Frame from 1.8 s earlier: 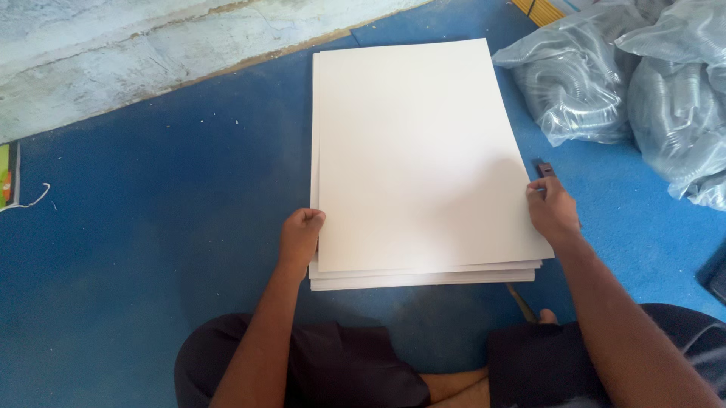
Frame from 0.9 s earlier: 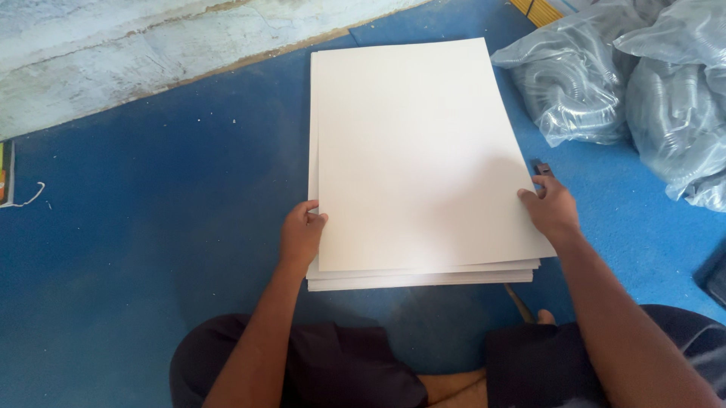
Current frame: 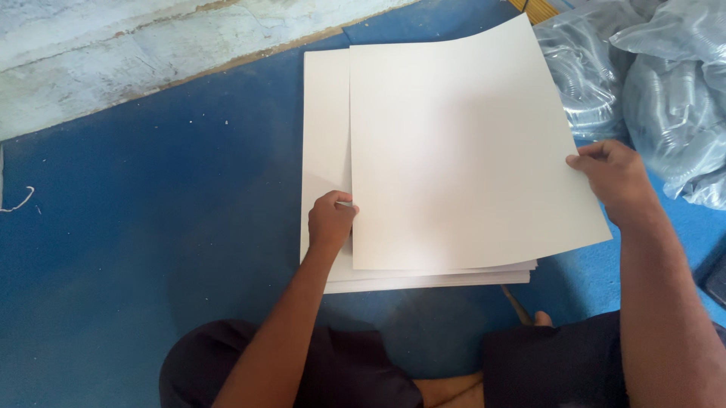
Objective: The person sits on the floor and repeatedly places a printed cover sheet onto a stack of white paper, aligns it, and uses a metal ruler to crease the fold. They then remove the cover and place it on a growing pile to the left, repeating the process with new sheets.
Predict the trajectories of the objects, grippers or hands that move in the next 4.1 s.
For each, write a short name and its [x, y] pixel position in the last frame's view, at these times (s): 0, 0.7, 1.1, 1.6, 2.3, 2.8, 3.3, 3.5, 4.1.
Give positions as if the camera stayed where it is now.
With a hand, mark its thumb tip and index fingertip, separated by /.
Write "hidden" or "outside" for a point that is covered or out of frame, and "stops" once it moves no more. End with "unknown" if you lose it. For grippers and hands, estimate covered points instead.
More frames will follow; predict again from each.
printed cover sheet with white back: [459, 156] [464, 154] [464, 146] [438, 134] [422, 134] [423, 139] [422, 147] stops
left hand: [355, 209]/[350, 201] [371, 213]/[369, 208] [368, 211]/[368, 211] [379, 210]/[379, 193] [386, 190]/[384, 207] [383, 196]/[363, 186] [380, 199]/[366, 189] [376, 200]/[365, 188] [375, 201]/[368, 195]
right hand: [571, 159]/[577, 156] [518, 145]/[534, 133] [437, 157]/[451, 133] [422, 171]/[409, 157] [432, 151]/[455, 110] [433, 163]/[457, 121] [426, 169]/[445, 125] stops

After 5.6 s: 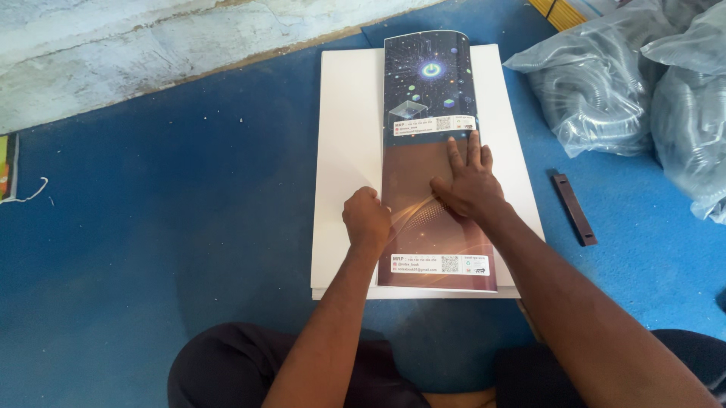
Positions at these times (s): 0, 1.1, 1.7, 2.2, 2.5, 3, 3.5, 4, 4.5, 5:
dark metal ruler: [575, 210] [575, 210] [575, 210] [575, 210] [575, 210] [575, 210] [575, 210] [567, 179] [458, 161] [460, 95]
left hand: [385, 208]/[380, 199] [415, 199]/[406, 158] [412, 207]/[409, 142] [407, 208]/[405, 148] [406, 209]/[403, 147] [404, 211]/[402, 150] stops
right hand: [432, 180]/[452, 137] [430, 186]/[450, 144] [428, 184]/[446, 150] [424, 186]/[458, 139] [421, 186]/[453, 139] [425, 174]/[450, 138] [547, 189]/[552, 174] [566, 190]/[573, 171] [489, 176]/[453, 164] [475, 108]/[454, 99]

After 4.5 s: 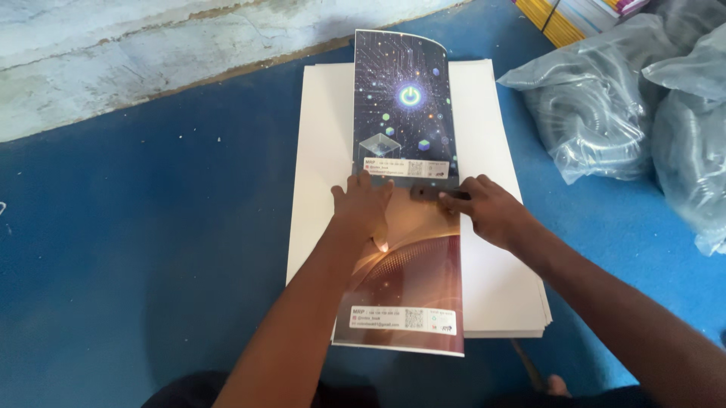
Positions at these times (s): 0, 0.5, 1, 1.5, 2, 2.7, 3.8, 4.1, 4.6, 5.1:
printed cover sheet with white back: [405, 189] [406, 186] [403, 179] [403, 183] [405, 195] [405, 198] [402, 194] [404, 168] [402, 166] [376, 77]
dark metal ruler: [445, 195] [448, 117] [445, 70] [442, 99] [442, 173] [439, 318] [545, 229] [566, 224] [587, 240] [590, 237]
left hand: [381, 252]/[389, 180] [383, 251]/[390, 178] [380, 246]/[388, 177] [383, 250]/[389, 178] [384, 244]/[391, 176] [378, 244]/[385, 176] [376, 243]/[380, 174] [389, 190]/[389, 188] [460, 227]/[437, 186] [374, 158]/[378, 119]
right hand: [478, 211]/[439, 196] [465, 131]/[443, 120] [466, 87]/[443, 72] [471, 108]/[441, 95] [476, 182]/[442, 168] [474, 333]/[433, 303] [557, 243]/[542, 217] [570, 240]/[568, 215] [569, 257]/[582, 235] [551, 247]/[563, 220]

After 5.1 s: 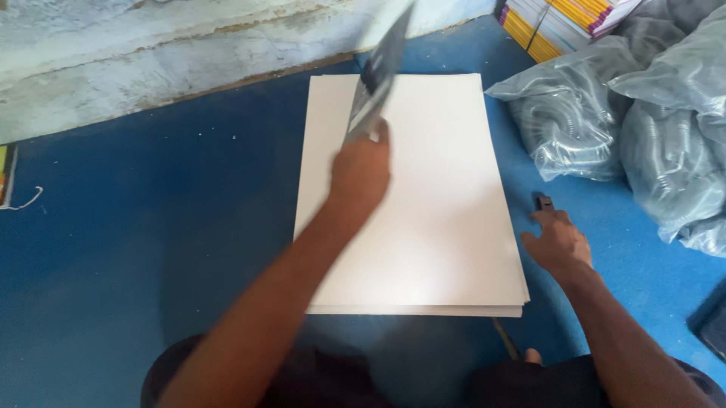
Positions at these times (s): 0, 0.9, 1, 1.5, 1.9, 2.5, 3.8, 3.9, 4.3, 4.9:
printed cover sheet with white back: [377, 85] [197, 198] [189, 205] [178, 214] stops
printed cover sheet with white back: [408, 187] [408, 187] [408, 187] [410, 186] [415, 187] [427, 189] [426, 168] [421, 169] [405, 176] [402, 175]
left hand: [374, 153]/[378, 122] [128, 233]/[131, 208] [124, 243]/[123, 219] [169, 222]/[162, 205] [293, 206]/[288, 204] [326, 206]/[322, 200] [346, 217]/[344, 196] [347, 219]/[352, 206] [367, 189]/[361, 197] [363, 187]/[353, 194]
right hand: [526, 237]/[537, 215] [494, 235]/[520, 228] [495, 236]/[519, 231] [502, 233]/[518, 229] [512, 220]/[517, 221] [535, 213]/[536, 213] [402, 194]/[397, 171] [397, 197]/[393, 173] [375, 206]/[376, 184] [398, 177]/[419, 140]

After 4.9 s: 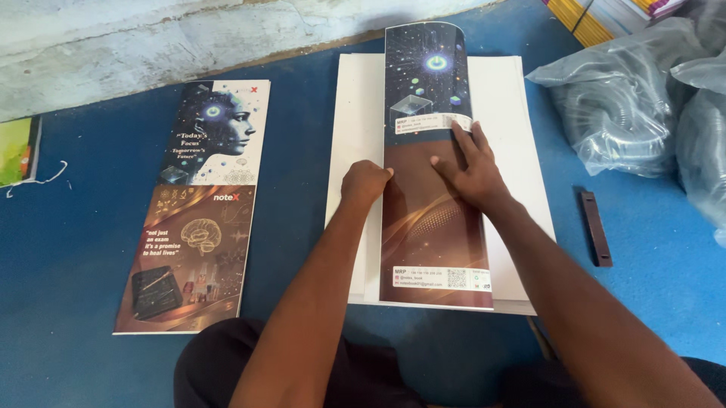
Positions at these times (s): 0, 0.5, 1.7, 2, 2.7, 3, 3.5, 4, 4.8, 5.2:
printed cover sheet with white back: [431, 159] [429, 164] [425, 166] [426, 169] [425, 167] [425, 172] [424, 168] stops
dark metal ruler: [596, 229] [596, 229] [596, 229] [596, 229] [596, 229] [596, 229] [596, 229] [596, 229] [598, 224] [569, 171]
left hand: [392, 171]/[380, 178] [385, 184]/[370, 180] [374, 184]/[371, 180] [369, 182]/[371, 179] [401, 191]/[397, 172] [403, 188]/[410, 156] [404, 195]/[403, 165] [411, 212]/[405, 163] stops
right hand: [432, 161]/[456, 121] [426, 170]/[449, 130] [419, 172]/[441, 133] [418, 175]/[441, 137] [424, 167]/[440, 141] [426, 163]/[450, 125] [426, 166]/[449, 129] [475, 162]/[480, 145] [579, 227]/[598, 195] [562, 188]/[571, 159]

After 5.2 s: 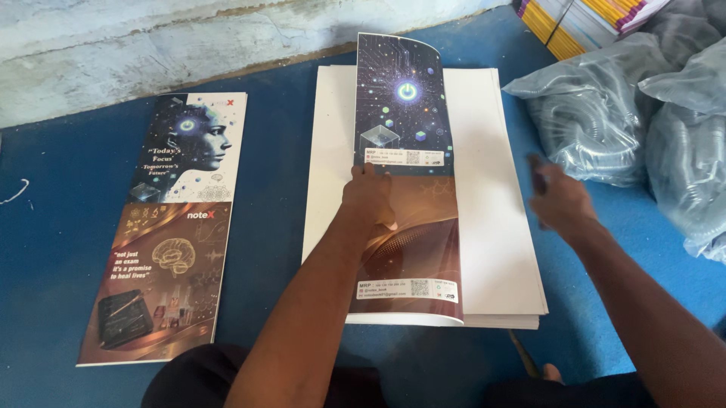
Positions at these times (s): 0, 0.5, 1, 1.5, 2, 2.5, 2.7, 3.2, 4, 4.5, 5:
dark metal ruler: [542, 190] [444, 200] [448, 128] [443, 82] [441, 114] [441, 176] [442, 210] [440, 303] [505, 244] [562, 228] [570, 241]
left hand: [389, 227]/[385, 177] [386, 229]/[382, 183] [390, 230]/[387, 175] [394, 227]/[384, 172] [393, 227]/[385, 173] [392, 226]/[384, 180] [391, 226]/[383, 175] [390, 224]/[380, 172] [380, 211]/[380, 199] [444, 240]/[425, 224] [456, 260]/[422, 221]
right hand: [537, 205]/[546, 175] [465, 219]/[434, 204] [466, 145]/[442, 137] [454, 99]/[440, 83] [465, 124]/[439, 110] [454, 189]/[434, 173] [468, 219]/[438, 204] [473, 321]/[434, 294] [524, 252]/[502, 235] [570, 245]/[562, 218] [459, 272]/[473, 297]

